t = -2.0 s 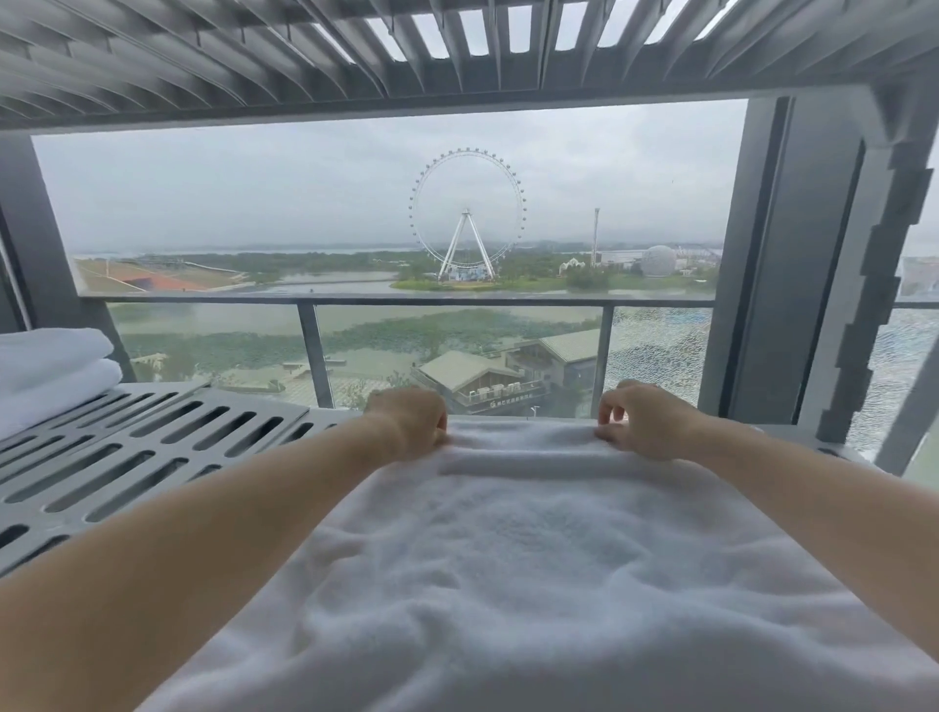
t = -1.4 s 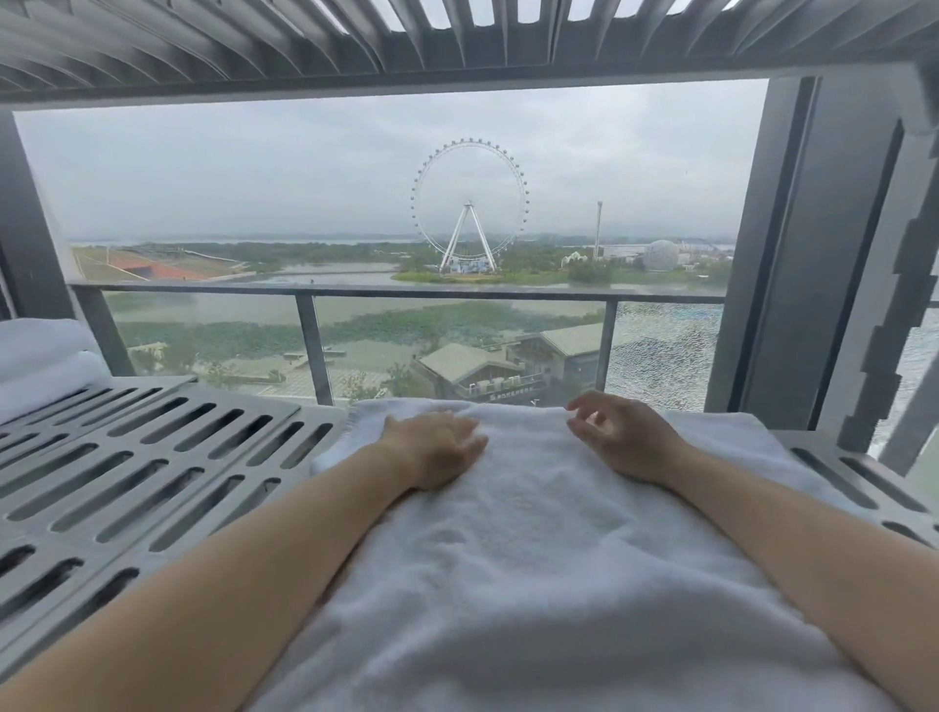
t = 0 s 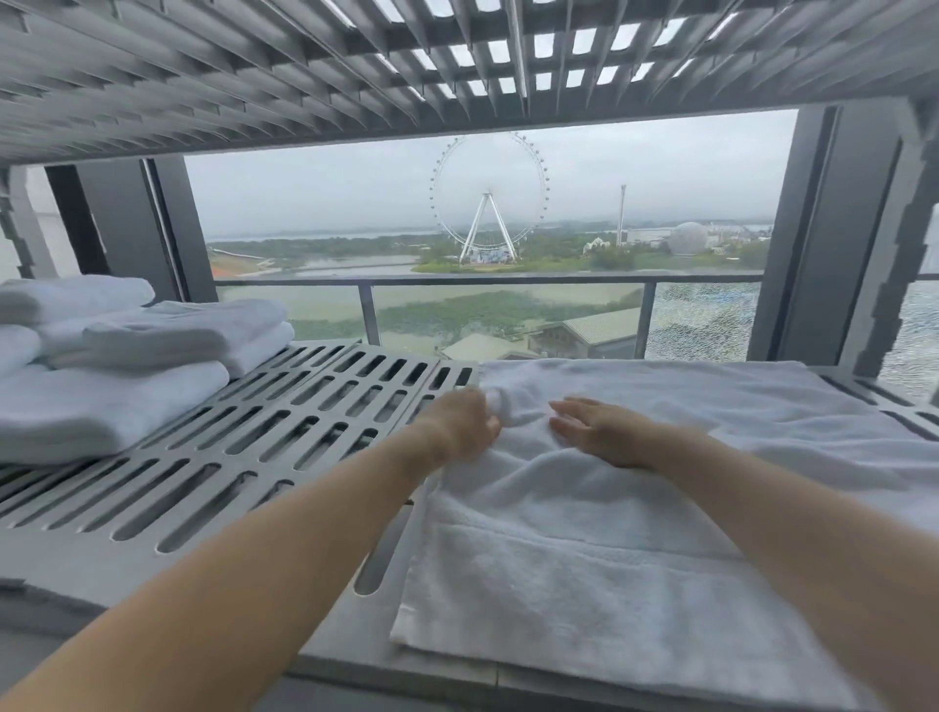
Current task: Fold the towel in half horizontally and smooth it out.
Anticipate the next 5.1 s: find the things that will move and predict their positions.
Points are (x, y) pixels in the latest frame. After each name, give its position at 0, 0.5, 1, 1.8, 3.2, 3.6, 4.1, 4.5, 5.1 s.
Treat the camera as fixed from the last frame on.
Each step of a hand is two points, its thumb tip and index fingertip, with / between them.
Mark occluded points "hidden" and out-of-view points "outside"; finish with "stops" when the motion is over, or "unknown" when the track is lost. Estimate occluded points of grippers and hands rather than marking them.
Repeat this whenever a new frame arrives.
white towel: (668, 462) (656, 463) (649, 453) (636, 433) (658, 454) (673, 457) (724, 487) (721, 497) (663, 462)
left hand: (494, 413)/(485, 407) (473, 431)/(476, 392) (517, 414)/(507, 389) (622, 388)/(610, 368) (606, 427)/(584, 402) (627, 497)/(614, 448) (652, 594)/(670, 526) (642, 584)/(662, 581) (744, 501)/(756, 489)
right hand: (549, 422)/(548, 402) (515, 444)/(506, 423) (549, 415)/(547, 387) (653, 378)/(649, 361) (697, 411)/(682, 392) (722, 486)/(691, 455) (782, 639)/(737, 566) (782, 572)/(761, 582) (704, 404)/(695, 407)

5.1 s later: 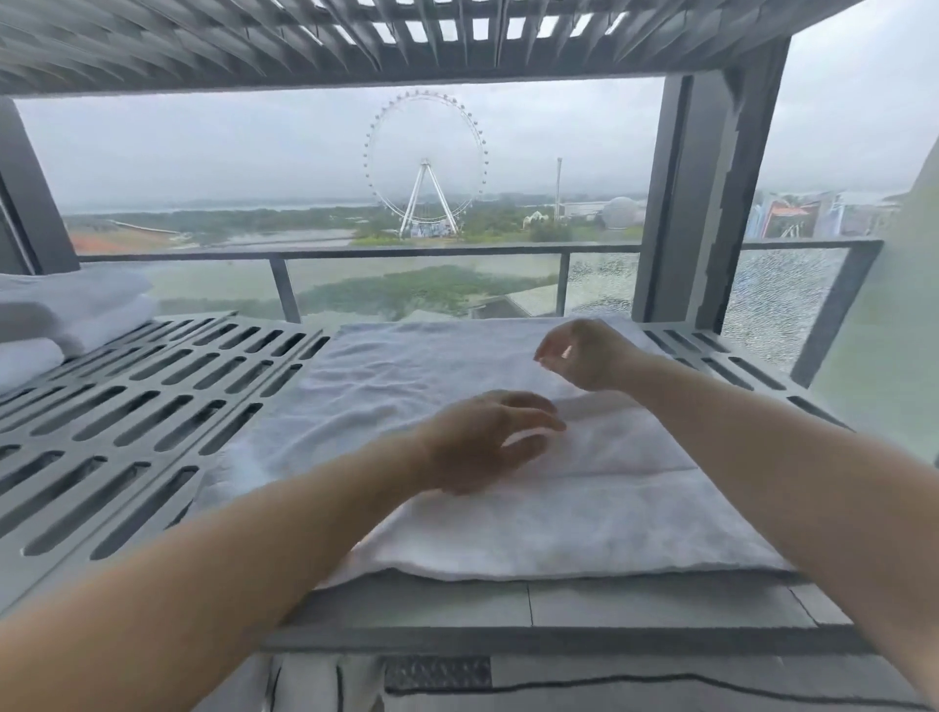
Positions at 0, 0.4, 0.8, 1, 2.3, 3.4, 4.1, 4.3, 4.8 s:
white towel: (496, 411) (499, 414) (504, 415) (506, 412) (510, 397) (501, 401) (490, 398) stops
left hand: (544, 437)/(563, 427) (555, 456)/(579, 416) (557, 462)/(581, 418) (557, 452)/(577, 412) (567, 391)/(574, 366) (468, 341)/(465, 340) (414, 324)/(409, 324) (423, 328)/(415, 327) (402, 313)/(404, 308)
right hand: (540, 357)/(535, 361) (517, 361)/(524, 362) (519, 350)/(526, 354) (540, 353)/(551, 344) (570, 323)/(578, 328) (522, 321)/(519, 320) (495, 317)/(499, 317) (495, 311)/(498, 311) (497, 318)/(504, 316)

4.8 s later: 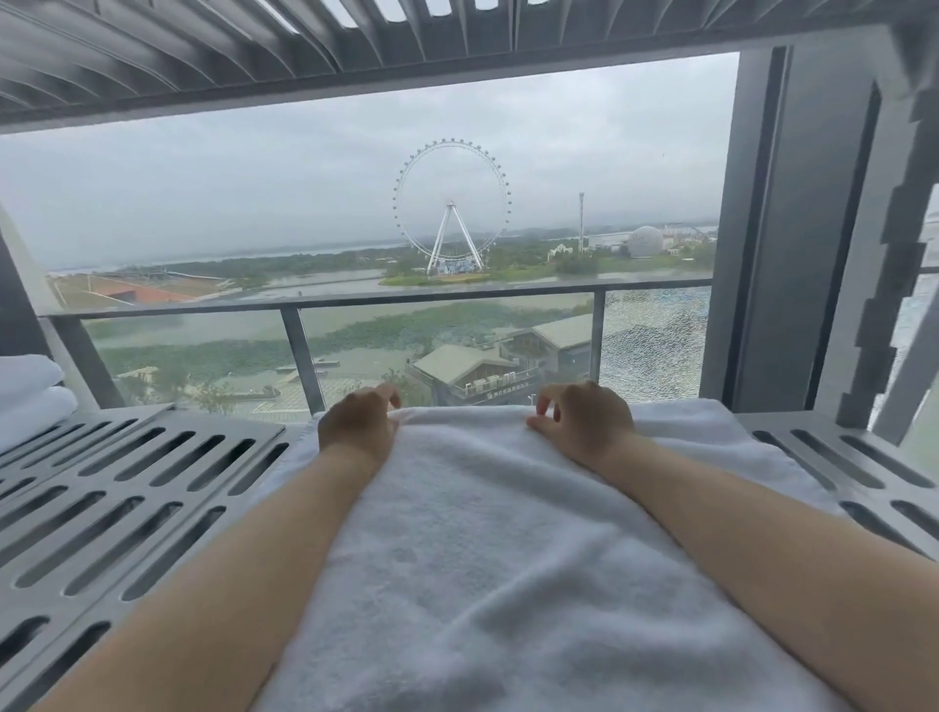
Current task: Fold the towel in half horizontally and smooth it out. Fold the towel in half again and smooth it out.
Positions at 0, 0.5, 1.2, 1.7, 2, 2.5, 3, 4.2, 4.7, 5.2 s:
white towel: (516, 529) (525, 545) (533, 543) (532, 573) (532, 642) outside hidden hidden outside outside
left hand: (390, 405)/(393, 397) (430, 466)/(428, 428) (507, 462)/(504, 426) (492, 497)/(486, 455) (360, 625)/(383, 530) outside unknown
right hand: (527, 412)/(537, 407) (549, 413)/(550, 398) (604, 425)/(594, 407) (556, 490)/(538, 454) (482, 546)/(468, 508) outside unknown

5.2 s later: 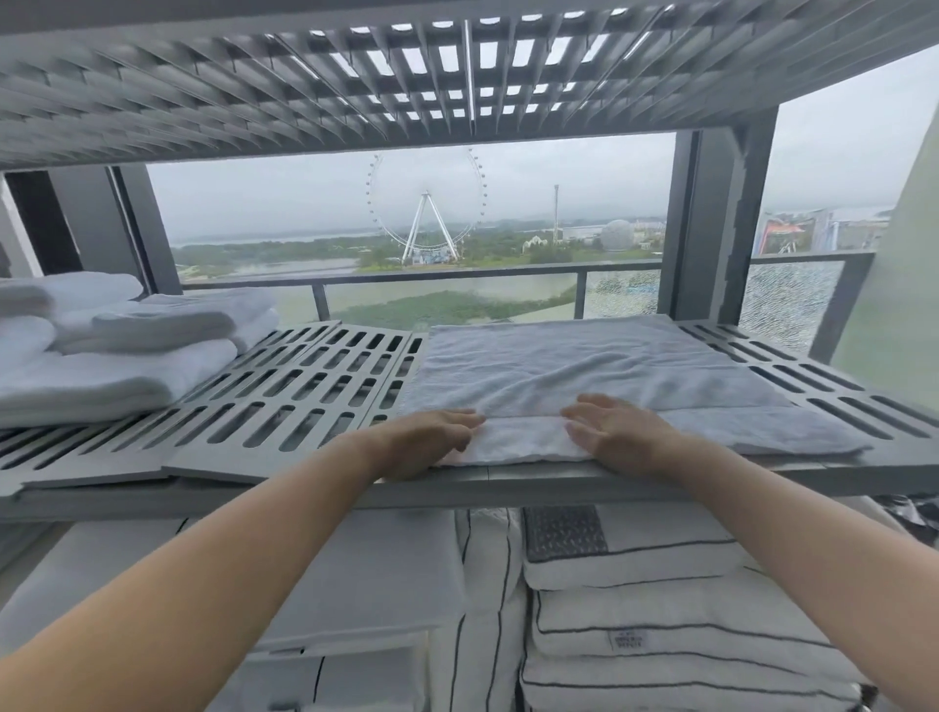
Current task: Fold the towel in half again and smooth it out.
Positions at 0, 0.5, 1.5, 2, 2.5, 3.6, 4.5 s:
left hand: (466, 447)/(491, 426) (564, 380)/(561, 379) (547, 365)/(534, 349) (544, 355)/(532, 341) (550, 344)/(540, 333) (537, 337)/(528, 330) (497, 364)/(486, 351)
right hand: (564, 418)/(555, 402) (605, 377)/(595, 373) (604, 366)/(596, 357) (589, 344)/(585, 332) (578, 337)/(570, 327) (558, 335)/(549, 329) (586, 365)/(568, 352)

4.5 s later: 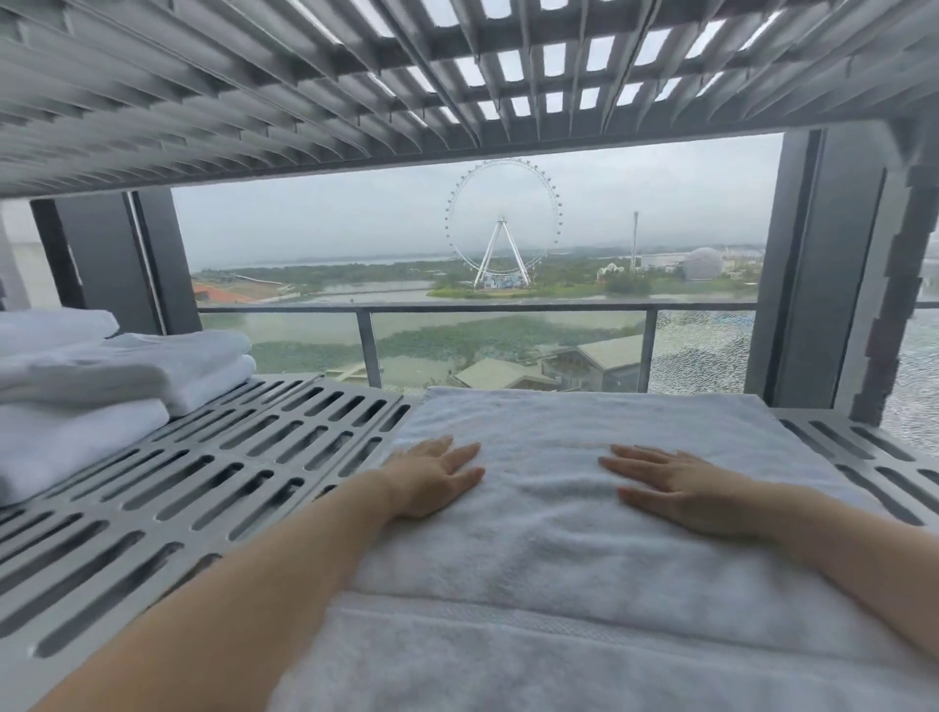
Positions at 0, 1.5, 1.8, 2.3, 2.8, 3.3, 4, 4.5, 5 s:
white towel: (602, 506) (615, 607) (600, 621) (602, 608) (615, 502) (599, 491) (609, 476) (608, 489) (609, 481)
left hand: (481, 471)/(477, 442) (431, 683)/(463, 657) outside/(434, 703) (411, 640)/(396, 660) (474, 443)/(470, 463) (500, 469)/(485, 475) (508, 457)/(487, 468) (537, 457)/(521, 460) (524, 453)/(492, 458)
right hand: (617, 492)/(595, 458) outside/(613, 698) outside (871, 674)/(809, 653) (745, 477)/(724, 482) (658, 472)/(689, 480) (679, 476)/(702, 477) (670, 463)/(682, 456) (674, 467)/(698, 464)

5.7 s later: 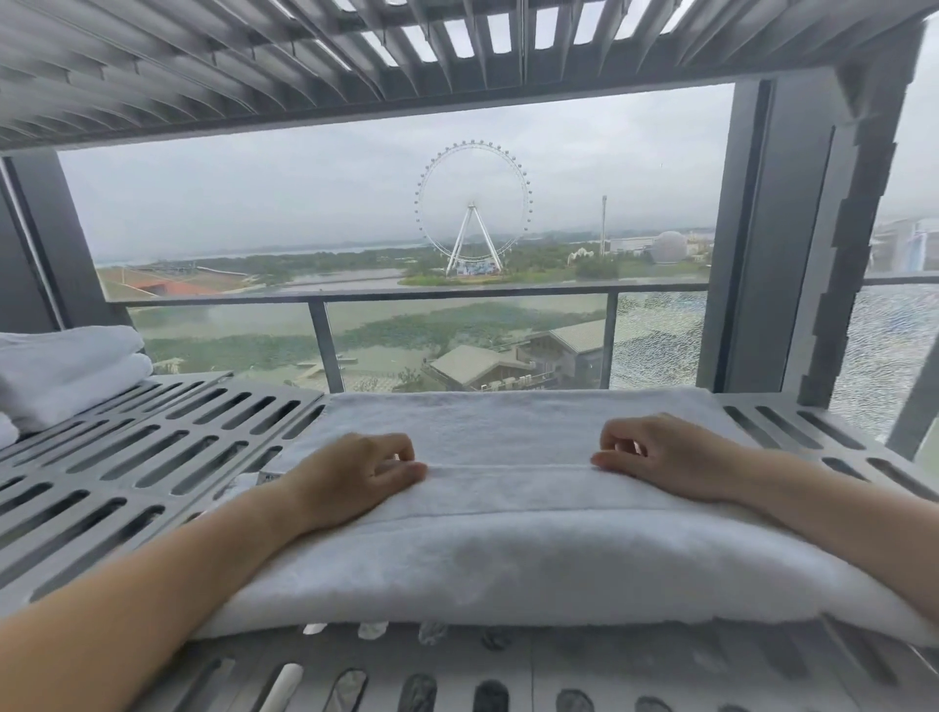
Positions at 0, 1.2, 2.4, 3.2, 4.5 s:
white towel: (528, 487) (500, 506) (475, 564) (480, 535) (491, 528)
left hand: (426, 470)/(411, 473) (414, 605)/(476, 532) (382, 626)/(433, 584) (348, 480)/(317, 511) (342, 490)/(334, 483)
right hand: (591, 451)/(618, 455) (620, 618)/(555, 554) (582, 597)/(563, 574) (549, 474)/(595, 507) (553, 505)/(600, 511)

